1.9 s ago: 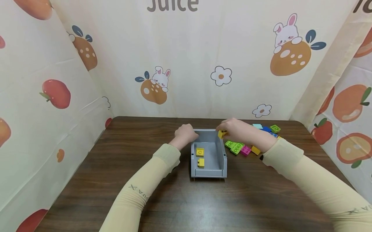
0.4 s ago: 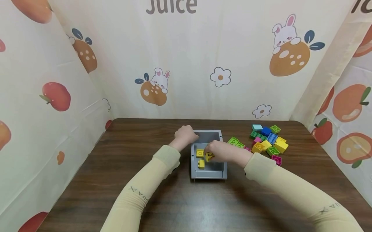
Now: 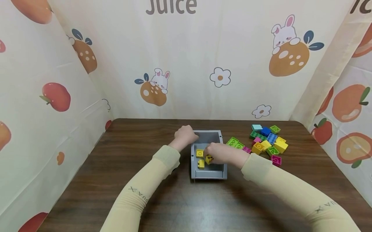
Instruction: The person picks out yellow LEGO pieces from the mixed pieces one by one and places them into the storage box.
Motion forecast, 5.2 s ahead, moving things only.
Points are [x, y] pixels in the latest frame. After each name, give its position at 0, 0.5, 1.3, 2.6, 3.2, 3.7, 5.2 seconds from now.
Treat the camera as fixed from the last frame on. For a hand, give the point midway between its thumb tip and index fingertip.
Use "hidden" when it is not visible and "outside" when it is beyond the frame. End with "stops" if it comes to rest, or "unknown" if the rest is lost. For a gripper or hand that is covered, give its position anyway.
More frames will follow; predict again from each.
right hand: [207, 162] [207, 162] [206, 163] [220, 143] [234, 134] [247, 135] [256, 149]

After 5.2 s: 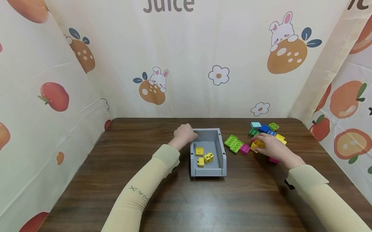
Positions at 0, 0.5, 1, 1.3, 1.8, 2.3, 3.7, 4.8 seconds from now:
tall golden-yellow square brick: [256, 146] [256, 146] [257, 145] [257, 142] [255, 137] [252, 132] [231, 128] [215, 135]
right hand: [255, 146] [255, 146] [255, 145] [256, 142] [254, 136] [250, 131] [228, 128] [211, 136]

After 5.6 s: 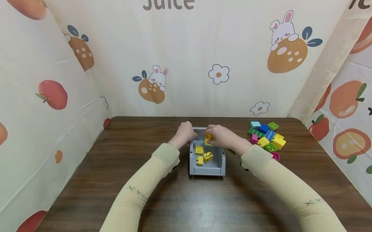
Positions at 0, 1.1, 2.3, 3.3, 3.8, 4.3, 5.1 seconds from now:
right hand: [206, 141] [203, 146] [219, 129] [257, 119] [271, 123] [277, 130] [279, 141]

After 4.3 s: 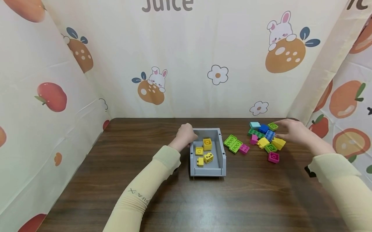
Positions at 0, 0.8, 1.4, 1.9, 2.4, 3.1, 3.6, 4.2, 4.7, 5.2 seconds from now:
large yellow block: [278, 144] [278, 142] [278, 142] [278, 142] [279, 141] [274, 132] [267, 127] [253, 125] [243, 125] [234, 128]
right hand: [276, 130] [279, 142] [279, 143] [280, 142] [282, 141] [275, 131] [266, 127] [253, 125] [243, 125] [234, 129]

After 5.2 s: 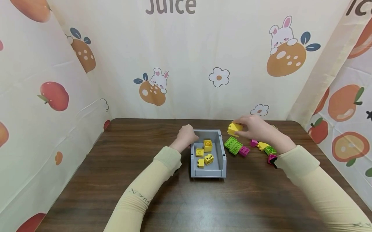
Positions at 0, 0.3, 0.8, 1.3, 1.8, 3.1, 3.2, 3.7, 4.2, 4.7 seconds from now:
large yellow block: [235, 130] [229, 131] [219, 137] [210, 146] [205, 154] [201, 157] stops
right hand: [235, 130] [229, 132] [218, 138] [209, 147] [204, 155] [199, 158] [199, 159] [202, 151] [212, 142] [228, 132]

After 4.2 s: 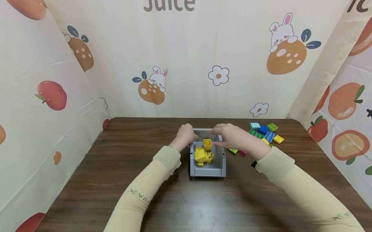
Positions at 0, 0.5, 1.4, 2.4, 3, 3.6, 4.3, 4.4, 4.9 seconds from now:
small plain yellow brick: [265, 142] [265, 142] [265, 142] [265, 142] [262, 144] [261, 144] [261, 141] [261, 140] [257, 134]
right hand: [211, 141] [227, 131] [255, 128] [261, 140] [262, 143] [262, 142] [262, 138] [261, 137] [259, 132]

